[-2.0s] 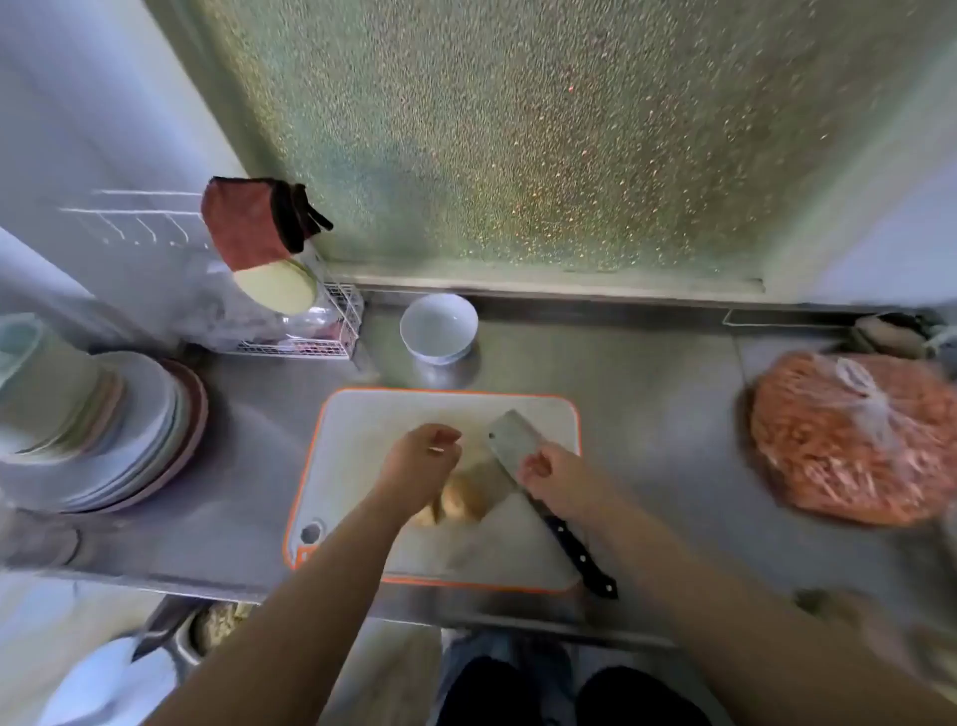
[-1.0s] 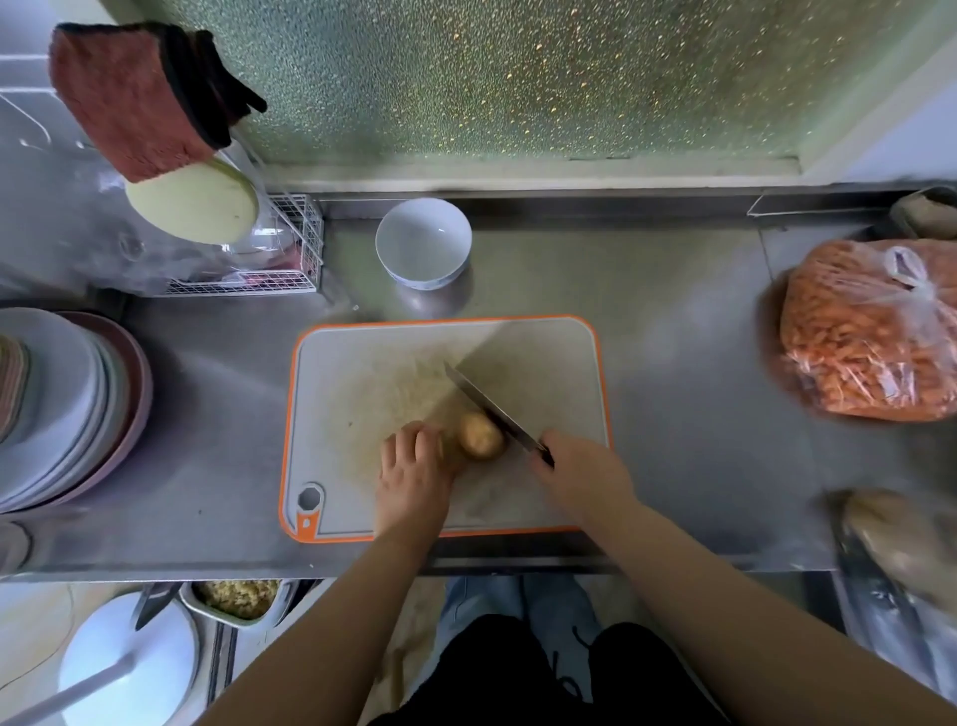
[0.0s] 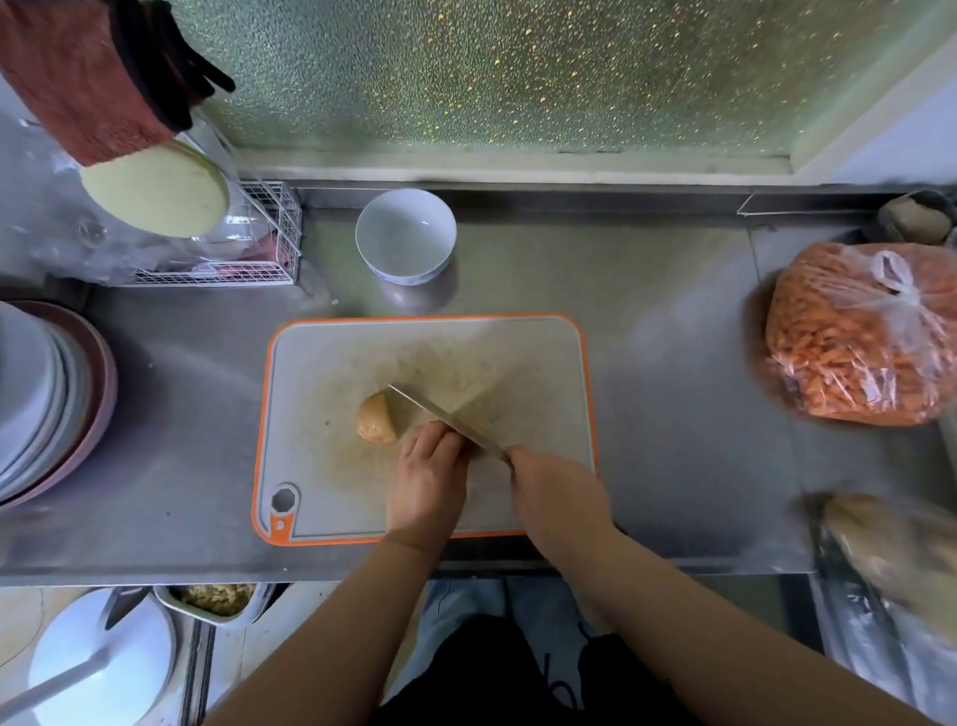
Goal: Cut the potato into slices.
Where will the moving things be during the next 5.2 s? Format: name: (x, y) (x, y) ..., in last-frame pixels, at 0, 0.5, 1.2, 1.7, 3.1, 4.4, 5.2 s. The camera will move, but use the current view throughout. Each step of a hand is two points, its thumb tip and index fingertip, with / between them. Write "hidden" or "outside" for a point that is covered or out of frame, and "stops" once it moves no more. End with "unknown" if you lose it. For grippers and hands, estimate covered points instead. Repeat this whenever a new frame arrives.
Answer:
left hand: (464, 446)/(466, 438) (460, 444)/(464, 435) (475, 463)/(460, 426) (475, 475)/(456, 431) (462, 449)/(462, 445) (477, 452)/(462, 418) (467, 444)/(464, 443)
right hand: (519, 457)/(509, 455) (527, 466)/(514, 457) (503, 443)/(502, 437) (485, 451)/(507, 439) (510, 458)/(511, 452) (494, 450)/(495, 434) (499, 444)/(498, 440)

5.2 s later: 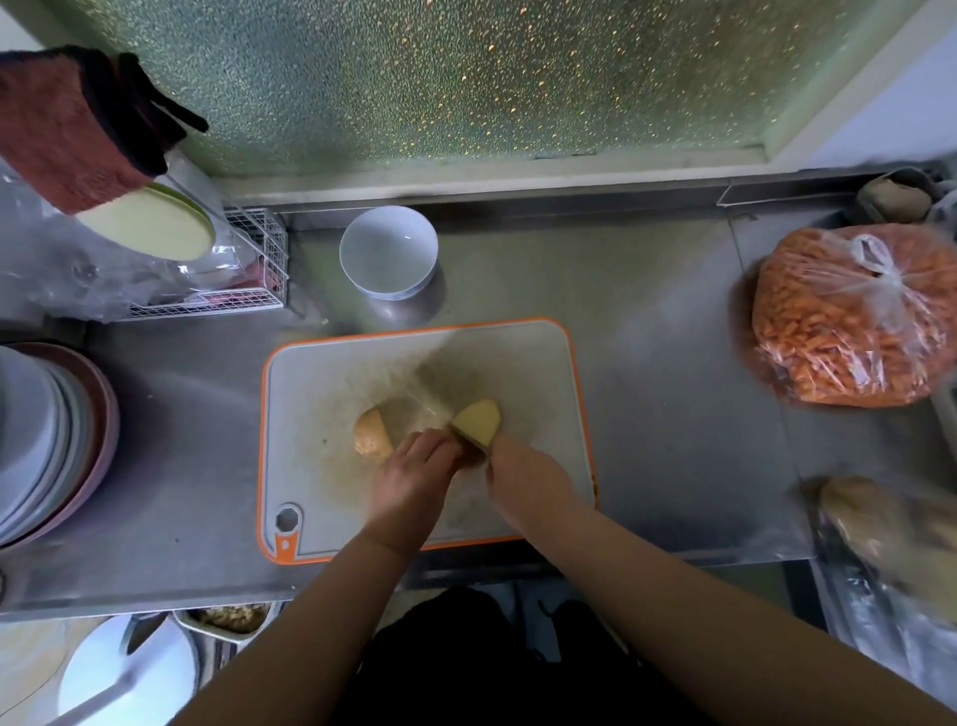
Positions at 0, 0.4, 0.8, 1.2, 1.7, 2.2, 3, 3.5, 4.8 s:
steel cleaver with black handle: (446, 418) (440, 436) (437, 434) (437, 428) (438, 431) (442, 431) (437, 441) (439, 433) (464, 420)
left hand: (461, 454)/(458, 453) (459, 457)/(455, 454) (457, 458)/(456, 452) (458, 454)/(457, 454) (461, 480)/(455, 431) (460, 463)/(458, 460) (460, 462)/(456, 455) stops
right hand: (493, 452)/(492, 447) (504, 474)/(499, 468) (504, 471)/(498, 459) (497, 455)/(490, 440) (479, 465)/(492, 449) (495, 462)/(493, 456) (503, 473)/(499, 466) (496, 466)/(490, 457) (497, 460)/(508, 470)

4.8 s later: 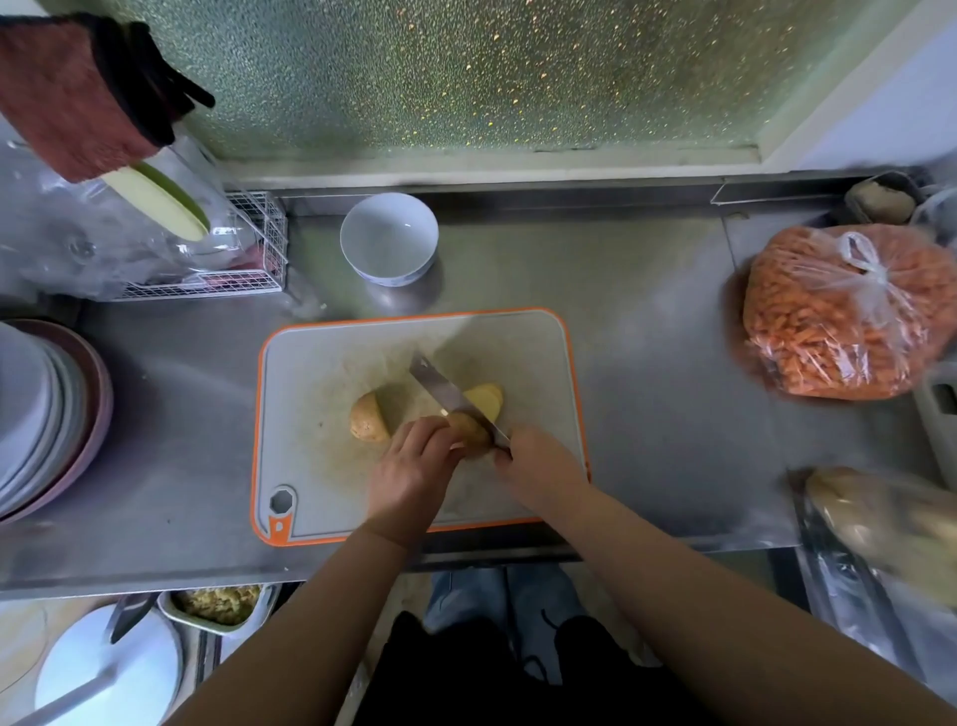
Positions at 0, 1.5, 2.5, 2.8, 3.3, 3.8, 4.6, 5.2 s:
steel cleaver with black handle: (461, 406) (441, 422) (436, 434) (445, 420) (451, 420) (452, 417) (441, 426) (442, 425)
larger potato half: (462, 436) (444, 444) (452, 448) (455, 449) (454, 451) (449, 449) stops
left hand: (459, 441)/(452, 435) (452, 445)/(449, 441) (468, 460)/(463, 408) (459, 452)/(453, 439) (454, 457)/(457, 430) (453, 456)/(453, 444) (452, 445)/(449, 439) (451, 447)/(452, 440)
right hand: (493, 444)/(504, 455) (491, 467)/(491, 442) (481, 459)/(481, 451) (479, 460)/(487, 437) (473, 472)/(467, 425) (484, 450)/(497, 458) (492, 469)/(490, 466) (495, 472)/(494, 466)

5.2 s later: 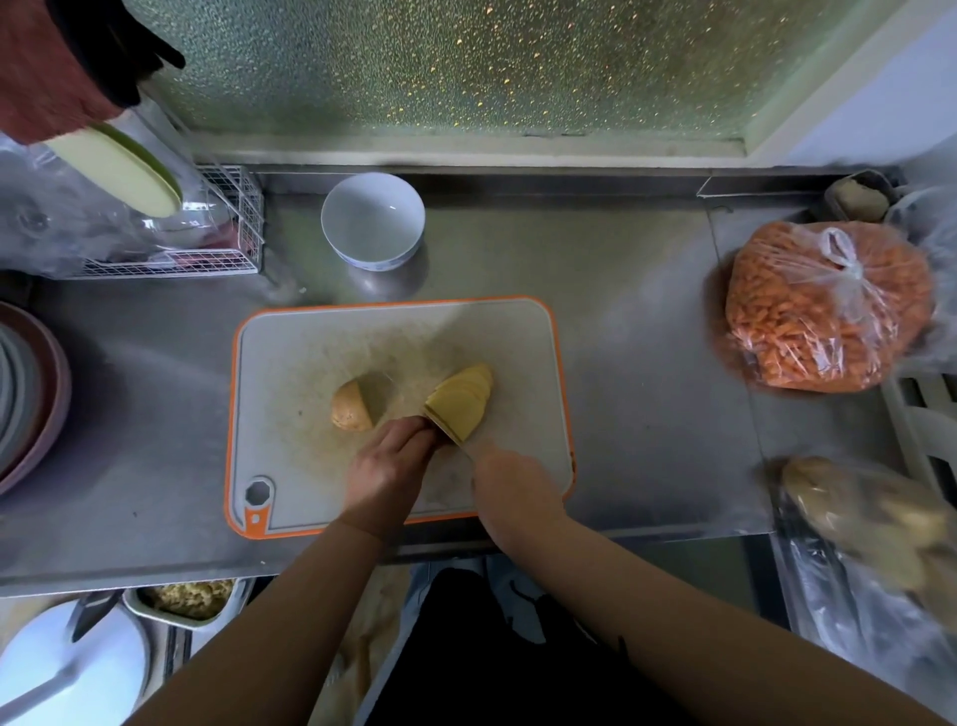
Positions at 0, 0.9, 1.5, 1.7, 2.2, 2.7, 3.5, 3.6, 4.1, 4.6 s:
left hand: (437, 436)/(438, 429) (452, 457)/(445, 408) (438, 440)/(429, 441) (439, 441)/(433, 439) (436, 442)/(431, 437) (436, 443)/(435, 437) (433, 446)/(433, 440) (438, 447)/(421, 428) (446, 453)/(422, 408) (433, 439)/(426, 430)
right hand: (482, 462)/(480, 456) (472, 453)/(471, 450) (471, 456)/(480, 466) (464, 456)/(473, 466) (471, 465)/(479, 474) (471, 472)/(474, 469) (459, 479)/(463, 476) (456, 480)/(461, 472) (463, 468)/(460, 463) (463, 454)/(468, 457)

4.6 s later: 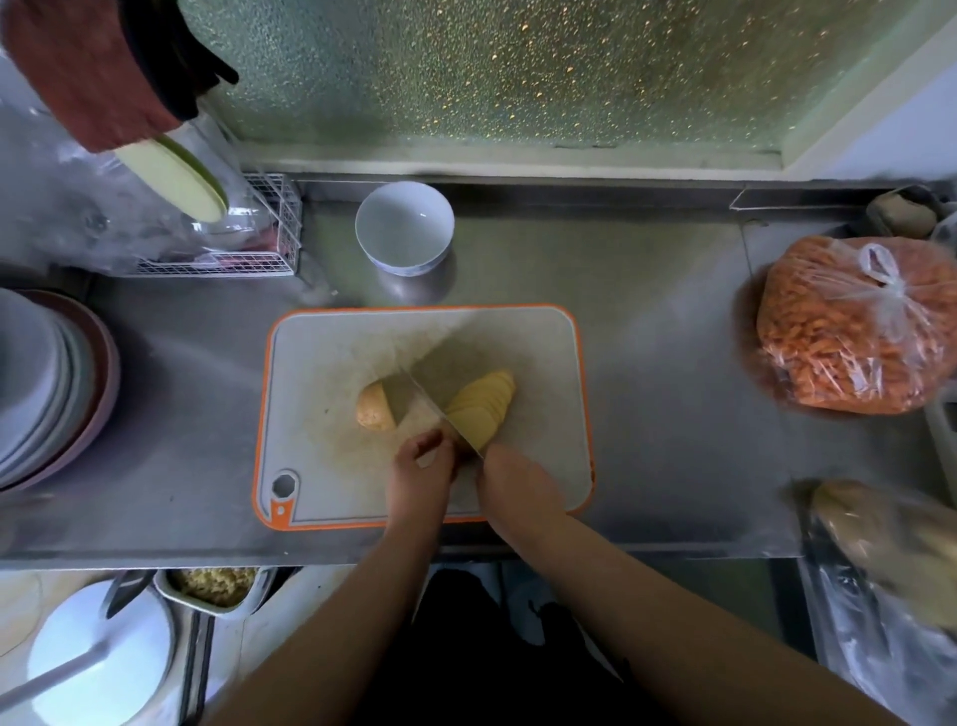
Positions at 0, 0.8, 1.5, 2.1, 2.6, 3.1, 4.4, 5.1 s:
steel cleaver with black handle: (446, 418) (452, 416) (452, 413) (447, 416) (445, 416) (443, 426) (442, 411) (465, 408)
right hand: (482, 459)/(487, 462) (485, 462)/(496, 478) (485, 459)/(492, 469) (482, 462)/(488, 467) (486, 475)/(489, 476) (481, 466)/(480, 462) (475, 459)/(481, 460) (493, 453)/(513, 475)

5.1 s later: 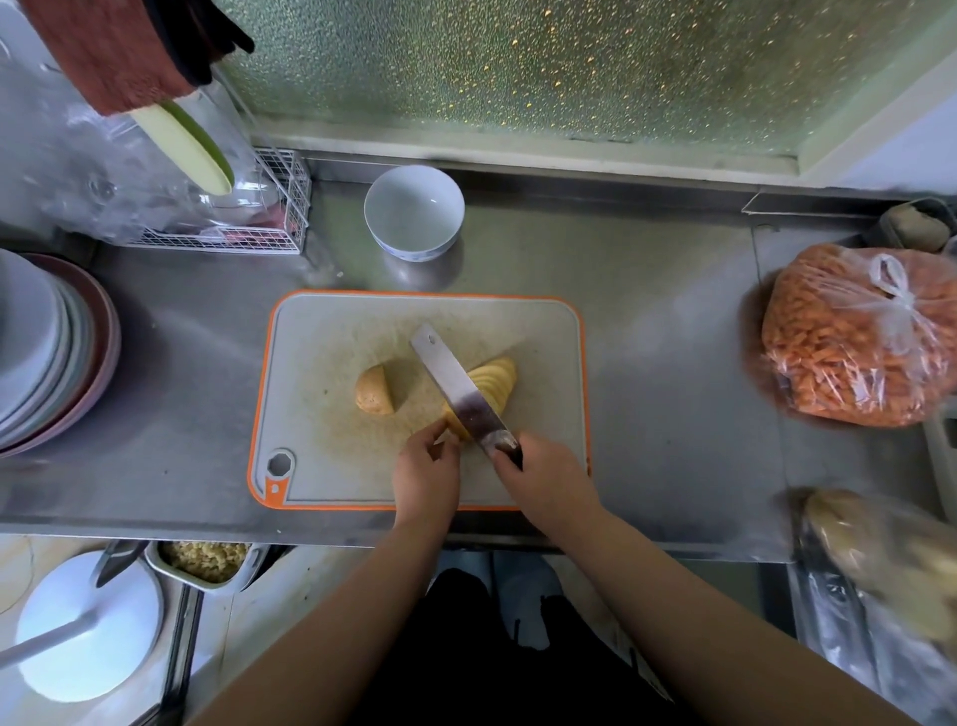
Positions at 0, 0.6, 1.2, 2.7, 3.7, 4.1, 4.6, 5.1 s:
steel cleaver with black handle: (465, 397) (502, 380) (530, 381) (491, 391) (469, 408) stops
larger potato half: (453, 427) (457, 423) (466, 416) (420, 450) (454, 424) stops
stack of potato slices: (489, 388) (489, 388) (494, 395) (509, 376) stops
left hand: (449, 432)/(448, 414) (476, 441)/(457, 388) (478, 437)/(474, 378) (424, 489)/(427, 410) (450, 444)/(436, 410) (465, 456)/(443, 421) (465, 463)/(450, 433) (464, 456)/(448, 431)
right hand: (491, 443)/(510, 466) (520, 429)/(534, 451) (541, 430)/(554, 454) (517, 426)/(525, 444) (503, 448)/(514, 462) (507, 444)/(518, 456) (505, 454)/(508, 452) (504, 453)/(511, 460)

